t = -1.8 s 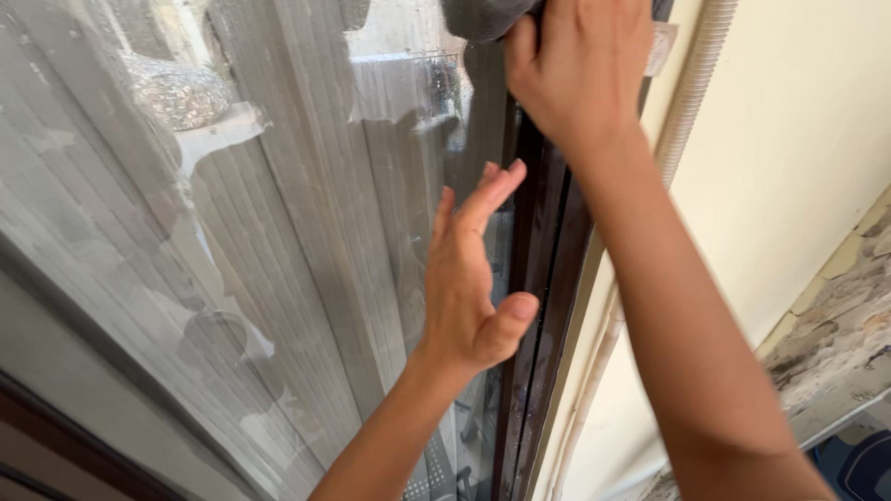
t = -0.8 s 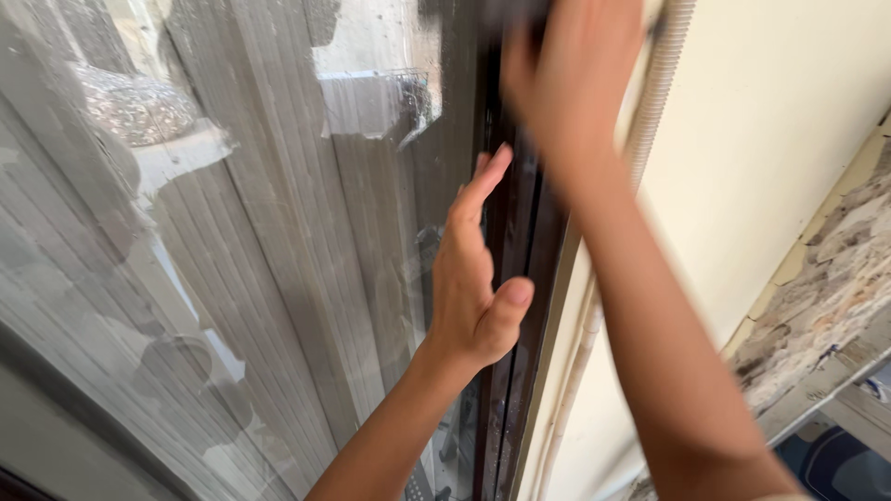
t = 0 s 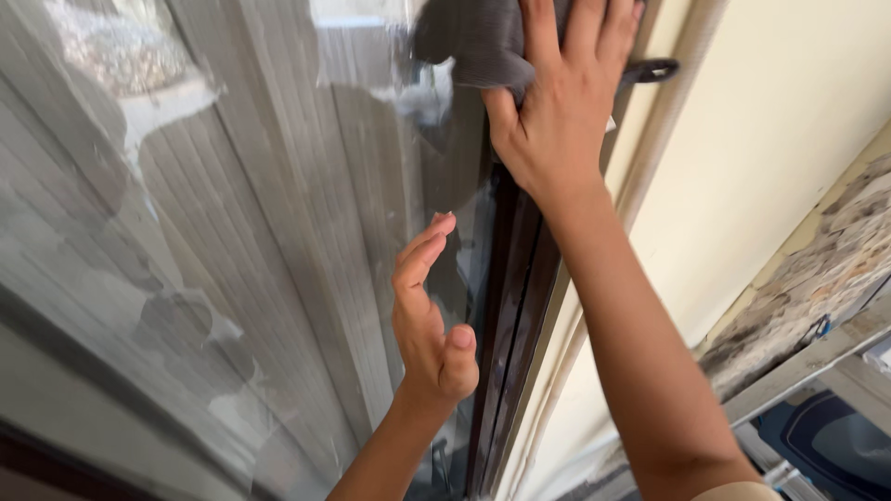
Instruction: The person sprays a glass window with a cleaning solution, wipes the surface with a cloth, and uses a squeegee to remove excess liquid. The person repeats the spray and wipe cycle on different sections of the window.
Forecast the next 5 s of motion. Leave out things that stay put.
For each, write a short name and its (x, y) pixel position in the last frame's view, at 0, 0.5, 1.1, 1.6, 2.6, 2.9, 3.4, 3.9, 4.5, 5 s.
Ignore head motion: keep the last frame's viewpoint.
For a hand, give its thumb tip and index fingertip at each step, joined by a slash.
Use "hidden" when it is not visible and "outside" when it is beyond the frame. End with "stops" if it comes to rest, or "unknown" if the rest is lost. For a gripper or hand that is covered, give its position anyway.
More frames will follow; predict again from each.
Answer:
dark gray cleaning cloth: (512, 35) (492, 288) (483, 312) (497, 220) (491, 206) (487, 330) (486, 298) (468, 386) (478, 355) (469, 356)
left hand: (464, 324)/(439, 234) (461, 353)/(452, 301) (452, 377)/(448, 325) (444, 376)/(440, 328) (448, 383)/(462, 344) (433, 388)/(445, 364) (433, 392)/(447, 362) (441, 417)/(453, 432) (421, 418)/(440, 402) (411, 433)/(431, 420)
right hand: (505, 77)/outside (467, 316)/(481, 271) (467, 341)/(478, 298) (463, 257)/(476, 209) (464, 233)/(492, 182) (464, 358)/(484, 318) (457, 322)/(487, 282) (446, 410)/(467, 377) (455, 382)/(472, 341) (452, 380)/(469, 340)

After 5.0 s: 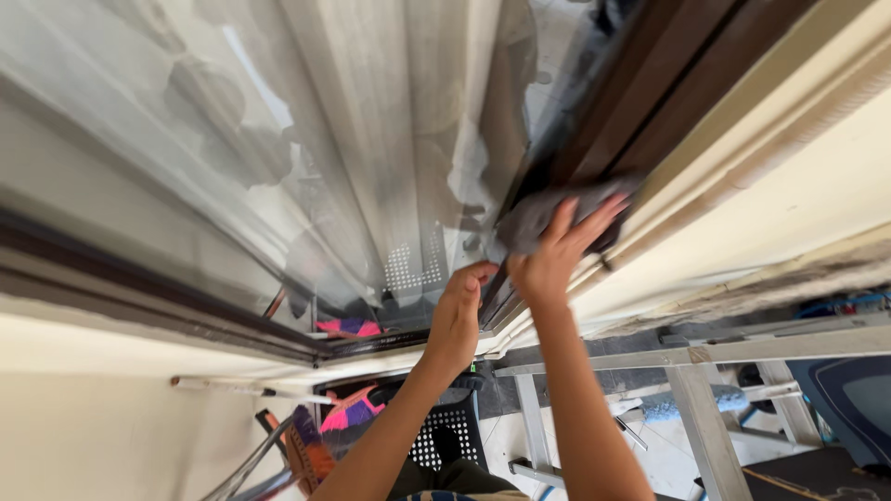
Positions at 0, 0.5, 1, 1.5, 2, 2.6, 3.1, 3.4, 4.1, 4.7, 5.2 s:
dark gray cleaning cloth: (564, 216) (557, 219) (565, 211) (604, 205) (557, 238) (580, 217) (656, 150) (319, 133) (205, 265) (35, 201) (189, 250)
left hand: (469, 279)/(491, 270) (431, 343)/(461, 271) outside/(482, 375) (393, 463)/(514, 275) (482, 269)/(505, 232) (464, 268)/(498, 250) (332, 285)/(367, 244) (127, 330)/(135, 284) (126, 374)/(133, 333) (23, 386)/outside (40, 390)/(27, 316)
right hand: (527, 235)/(576, 197) (513, 228)/(559, 202) (516, 218)/(577, 192) (558, 212)/(618, 181) (512, 243)/(567, 227) (532, 228)/(591, 202) (580, 177)/(668, 151) (264, 99)/(363, 23) (227, 309)/(162, 281) (76, 271)/outside (214, 297)/(128, 278)

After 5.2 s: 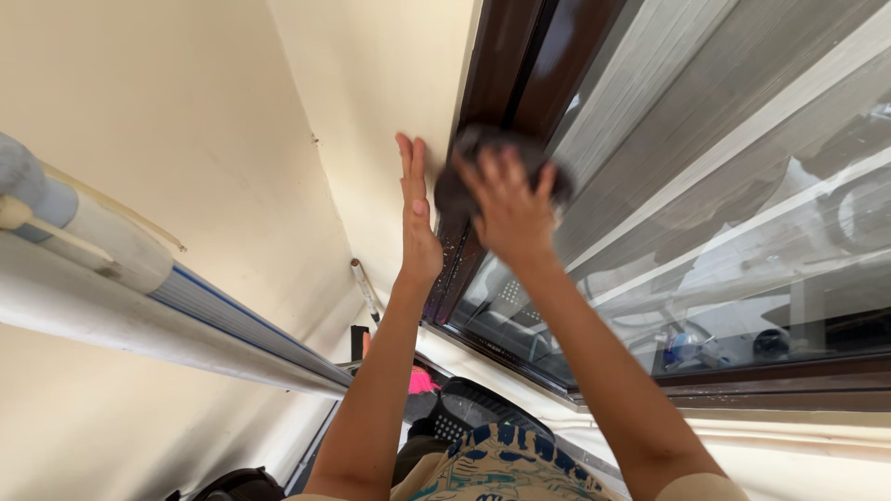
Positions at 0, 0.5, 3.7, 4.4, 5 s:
dark gray cleaning cloth: (501, 171) (484, 164) outside (449, 42) (421, 106)
left hand: (415, 197)/(416, 136) (393, 215)/(394, 151) (344, 244)/(320, 158) (324, 236)/(314, 157) (322, 240)/(316, 161)
right hand: (471, 214)/(457, 158) (453, 207)/(438, 151) (388, 38)/outside (382, 87)/outside (391, 144)/(390, 69)

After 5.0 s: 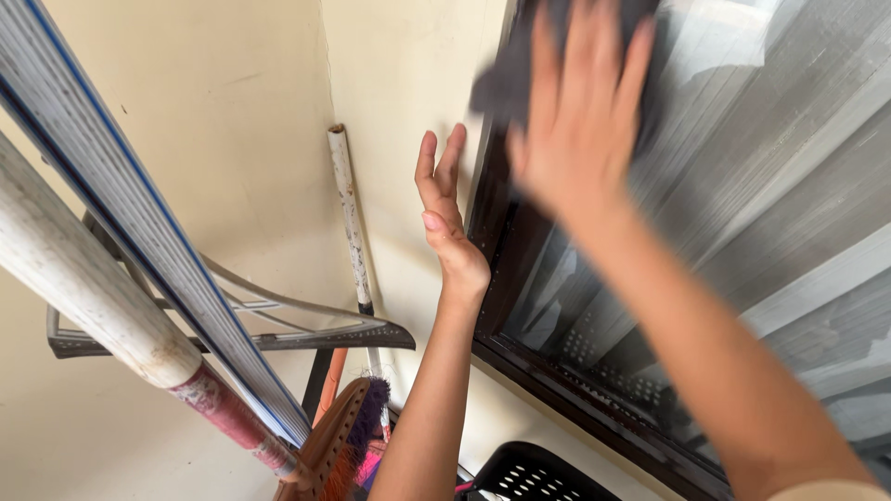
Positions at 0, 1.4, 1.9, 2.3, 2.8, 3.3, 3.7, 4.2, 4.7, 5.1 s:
dark gray cleaning cloth: (571, 81) (508, 279) (520, 225) (525, 281) (500, 286) (539, 245) (508, 290) (542, 233) (542, 203) (502, 281)
left hand: (425, 212)/(427, 134) (417, 290)/(420, 229) (403, 299)/(430, 239) (402, 301)/(431, 243) (403, 305)/(429, 251) (404, 304)/(432, 255) (398, 304)/(428, 256) (399, 304)/(426, 257) stops
right hand: (513, 131)/(553, 24) (487, 325)/(473, 277) (489, 250)/(480, 196) (504, 327)/(482, 268) (488, 304)/(481, 264) (520, 293)/(506, 227) (491, 316)/(473, 276) (503, 265)/(521, 206) (506, 237)/(525, 182) (474, 295)/(469, 263)

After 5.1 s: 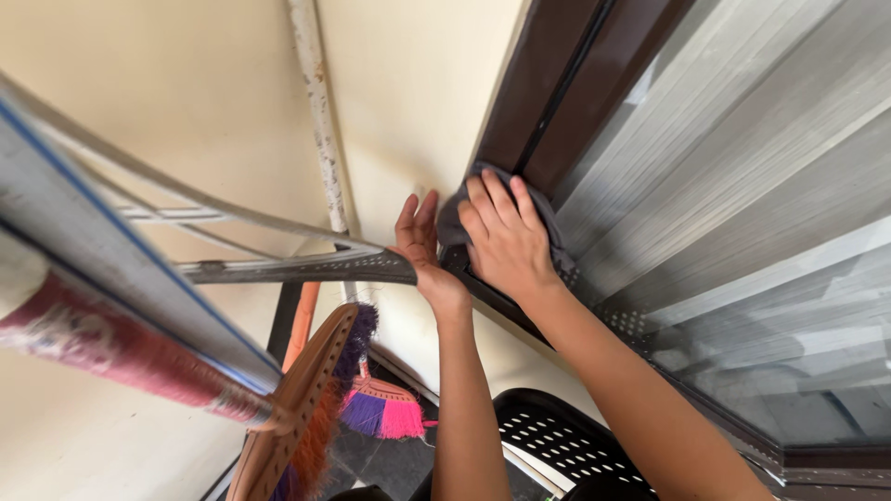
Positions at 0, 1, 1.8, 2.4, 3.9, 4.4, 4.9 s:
dark gray cleaning cloth: (501, 216) (506, 276) (732, 451) outside outside outside outside
left hand: (389, 247)/(415, 197) (397, 258)/(421, 223) (459, 246)/(486, 220) outside/(870, 459) outside outside outside
right hand: (470, 232)/(465, 196) (490, 302)/(470, 276) (708, 459)/(673, 421) outside outside outside outside

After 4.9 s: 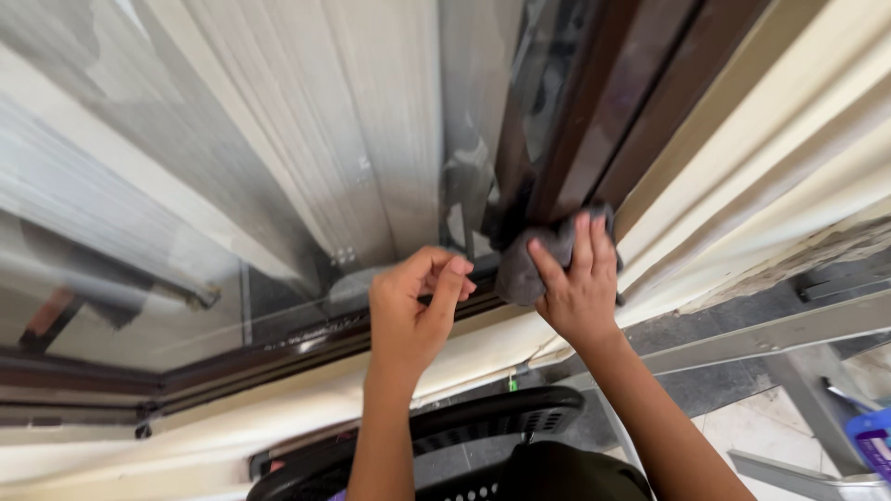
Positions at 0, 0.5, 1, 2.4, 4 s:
dark gray cleaning cloth: (554, 257) (492, 327) (322, 379) (553, 337) hidden
left hand: (459, 258)/(463, 268) (320, 296)/(339, 302) outside (417, 291)/(432, 300) (630, 167)/(628, 174)
right hand: (547, 269)/(532, 237) (490, 338)/(465, 329) (323, 400)/(281, 396) (550, 348)/(527, 317) unknown

